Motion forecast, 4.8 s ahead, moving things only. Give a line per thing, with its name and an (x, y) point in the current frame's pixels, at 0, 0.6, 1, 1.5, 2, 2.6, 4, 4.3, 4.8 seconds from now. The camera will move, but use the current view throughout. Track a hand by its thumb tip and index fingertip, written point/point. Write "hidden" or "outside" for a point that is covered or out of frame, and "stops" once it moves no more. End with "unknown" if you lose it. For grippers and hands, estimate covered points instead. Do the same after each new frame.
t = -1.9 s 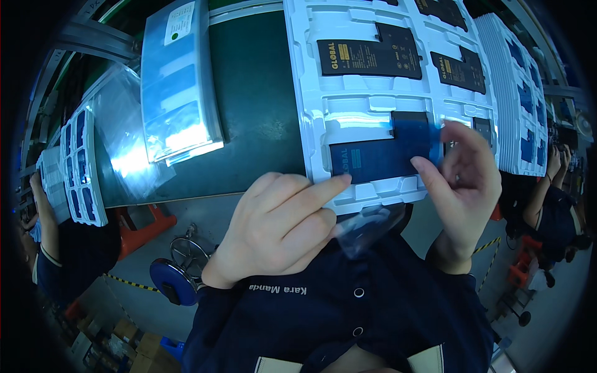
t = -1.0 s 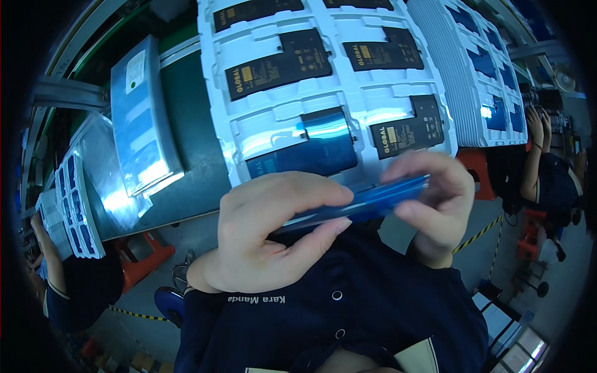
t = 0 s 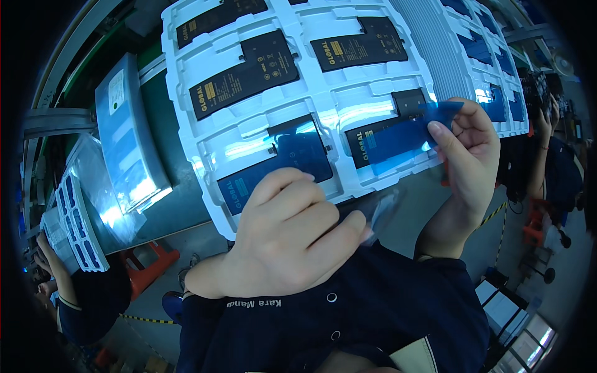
blue L-shaped protective film: (406, 137) (396, 134) (395, 133) (384, 139) stops
blue L-shaped protective film: hidden hidden hidden hidden (259, 219) (230, 52) (270, 78) (255, 77) (248, 80)
clear plastic backing sheet: (381, 214) (371, 210) (372, 210) (354, 245) (261, 217) (118, 174) (94, 191) stops
left hand: (348, 236)/(344, 225) (342, 215)/(345, 204) (343, 213)/(345, 205) (337, 251)/(333, 224) (234, 232)/(206, 212) (91, 174)/(92, 181) (226, 147)/(193, 104) (228, 147)/(200, 101) (222, 149)/(206, 100)
right hand: (435, 126)/(441, 103) (426, 130)/(435, 103) (424, 129)/(432, 103) (396, 231)/(392, 168) (312, 222)/(288, 195) (280, 76)/(263, 28) (292, 57)/(298, 38) (292, 59)/(295, 39) (293, 63)/(277, 4)

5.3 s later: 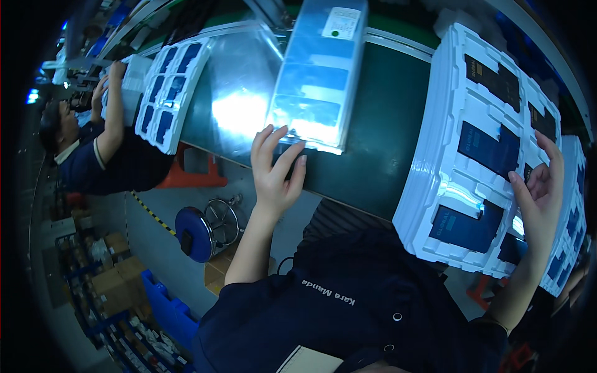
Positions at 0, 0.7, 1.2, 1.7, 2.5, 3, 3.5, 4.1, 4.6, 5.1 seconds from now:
stack of blue film sheets: hidden hidden hidden hidden hidden hidden hidden (316, 83) (307, 123) (300, 126)
left hand: (300, 156)/(300, 146) (292, 133)/(294, 121) (284, 123)/(286, 118) (276, 130)/(281, 106) (264, 119)/(270, 114) (273, 124)/(277, 113) (286, 135)/(283, 122) (280, 128)/(281, 120) (279, 168)/(282, 165) (253, 126)/(254, 118)
right hand: (518, 174)/(539, 134) (516, 177)/(531, 139) (514, 180)/(528, 141) (514, 183)/(527, 146) (513, 184)/(524, 148) (513, 183)/(523, 151) (513, 183)/(523, 153) (513, 183)/(521, 155) (512, 183)/(521, 158) (500, 177)/(511, 145)

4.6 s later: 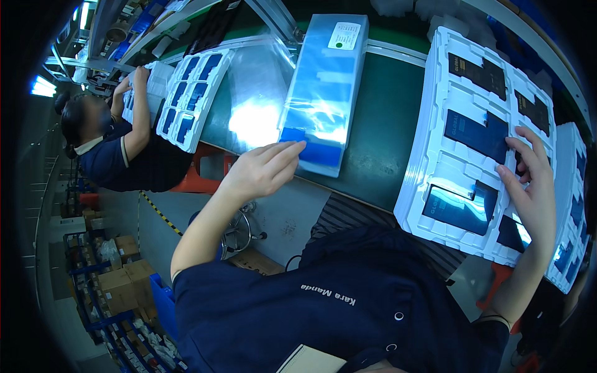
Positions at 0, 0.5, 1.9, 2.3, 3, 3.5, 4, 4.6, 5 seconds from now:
labelled plastic bag of blue film sheets: (326, 79) (326, 79) (322, 82) (289, 92) (323, 81) (405, 50) stops
stack of blue film sheets: (315, 126) (307, 124) (379, 222) (483, 127) (395, 103) (390, 101) (390, 94) (403, 108) (403, 108)
clear sheet with blue films: hidden hidden hidden hidden hidden hidden (387, 105) (471, 120) (480, 62)
left hand: (289, 162)/(292, 158) (267, 118)/(268, 111) (299, 131)/(288, 142) (398, 166)/(418, 143) (374, 98)/(371, 65) (390, 155)/(400, 112) (390, 159)/(406, 116) (432, 132)/(439, 100) (468, 72)/(465, 18)
right hand: (506, 168)/(512, 144) (487, 157)/(493, 126) (422, 196)/(395, 179) (510, 56)/(434, 32) (538, 96)/(520, 78) (519, 109)/(501, 94) (481, 152)/(472, 131) (471, 147)/(486, 97) (516, 118)/(514, 115)

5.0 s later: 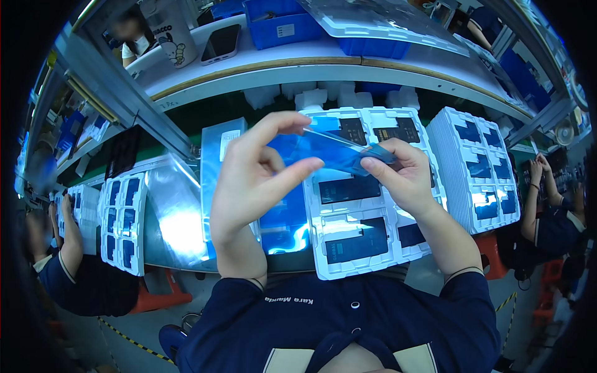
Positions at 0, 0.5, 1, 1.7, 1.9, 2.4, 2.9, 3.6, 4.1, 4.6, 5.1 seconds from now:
clear sheet with blue films: (322, 147) (323, 132) (283, 109) (268, 109) (266, 113) (264, 102) (355, 149) (327, 148) (253, 148) (254, 145) (260, 133)
blue L-shaped protective film: (359, 157) (420, 145) (413, 179) (411, 180) (411, 180) (407, 181) (407, 186) stops
blue L-shaped protective film: hidden hidden hidden hidden hidden hidden hidden (346, 151) (338, 122) (339, 135) (340, 137)
left hand: (311, 165)/(301, 123) (317, 145)/(315, 149) (258, 111)/(248, 90) (239, 107)/(225, 88) (239, 108)/(223, 88) (238, 108)/(218, 88) (312, 157)/(312, 133) (324, 162)/(315, 149) (232, 110)/(226, 130) (239, 108)/(231, 127) (252, 109)/(246, 114)
right hand: (364, 167)/(364, 163) (446, 151)/(440, 140) (428, 175)/(428, 160) (425, 176)/(426, 164) (425, 177)/(425, 166) (422, 179)/(423, 168) (407, 164)/(415, 115) (377, 157)/(373, 143) (358, 122)/(361, 113) (356, 128)/(358, 119) (356, 129)/(358, 121)

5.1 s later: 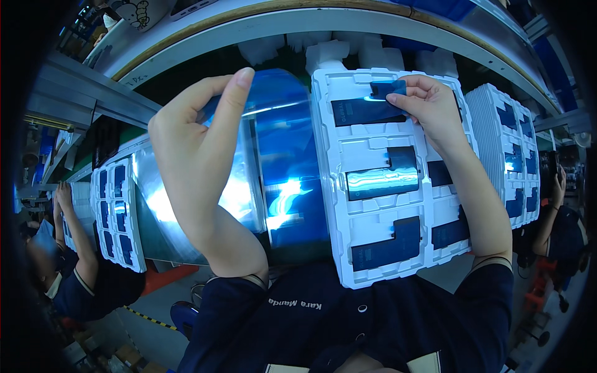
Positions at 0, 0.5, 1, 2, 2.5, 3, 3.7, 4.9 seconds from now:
clear sheet with blue films: (261, 112) (254, 67) (362, 138) (312, 100) (320, 102) (277, 110) (273, 102) (291, 99)
blue L-shaped protective film: hidden hidden (391, 132) hidden (492, 115) (496, 125) (530, 134) (485, 111)
left hand: (246, 78)/(236, 83) (243, 79)/(205, 36) (339, 168)/(348, 80) (218, 131)/(291, 105) (205, 102)/(281, 100) (130, 119)/(226, 91) (144, 109)/(225, 91) (203, 91)/(243, 94)
right hand: (390, 98)/(391, 87) (388, 101)/(390, 85) (402, 143)/(415, 94) (495, 105)/(495, 86) (455, 97)/(458, 83) (455, 98)/(457, 85) (473, 103)/(472, 88) (450, 102)/(451, 91)

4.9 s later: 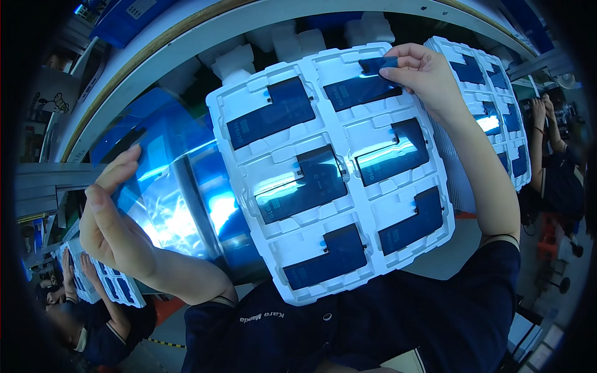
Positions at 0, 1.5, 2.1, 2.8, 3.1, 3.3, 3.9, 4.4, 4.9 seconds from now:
white plastic battery tray: (349, 172) (349, 172) (357, 160) (352, 164) (351, 173) (356, 171) (498, 161) (494, 112) (490, 109)
blue L-shaped protective film: (327, 265) (327, 265) (332, 253) (333, 252) (332, 258) (331, 260) (475, 227) (489, 165) (488, 159)
blue L-shaped protective film: (413, 228) (413, 228) (415, 216) (423, 218) (425, 231) (430, 229) (515, 225) (515, 163) (515, 155)
blue L-shaped protective film: (304, 192) (304, 192) (309, 182) (303, 188) (302, 197) (304, 199) (478, 173) (482, 116) (480, 110)
clear sheet with blue films: (163, 154) (122, 218) (106, 222) (101, 228) (111, 220) (122, 216) (115, 189) (76, 173) (170, 269)
blue L-shaped protective film: (394, 159) (394, 159) (396, 149) (399, 146) (404, 160) (410, 158) (518, 176) (511, 120) (507, 113)
blue L-shaped protective film: (273, 117) (273, 117) (274, 113) (260, 124) (259, 135) (261, 140) (481, 123) (471, 70) (466, 67)
blue L-shaped protective film: (364, 87) (336, 169) (351, 115) (339, 127) (350, 218) (420, 295) (537, 160) (516, 95) (508, 86)
left hand: (88, 194)/(126, 167) (83, 245)/(104, 214) (88, 264)/(107, 234) (94, 260)/(113, 238) (102, 255)/(121, 237) (103, 263)/(124, 241) (116, 240)/(117, 231) (117, 233)/(60, 223) (152, 282)/(101, 276)
right hand: (385, 73)/(385, 58) (456, 203)/(460, 190) (424, 121)/(429, 105) (471, 216)/(465, 202) (425, 263)/(435, 216) (415, 259)/(428, 214) (512, 232)/(512, 212) (517, 167)/(520, 161) (515, 158)/(518, 155)

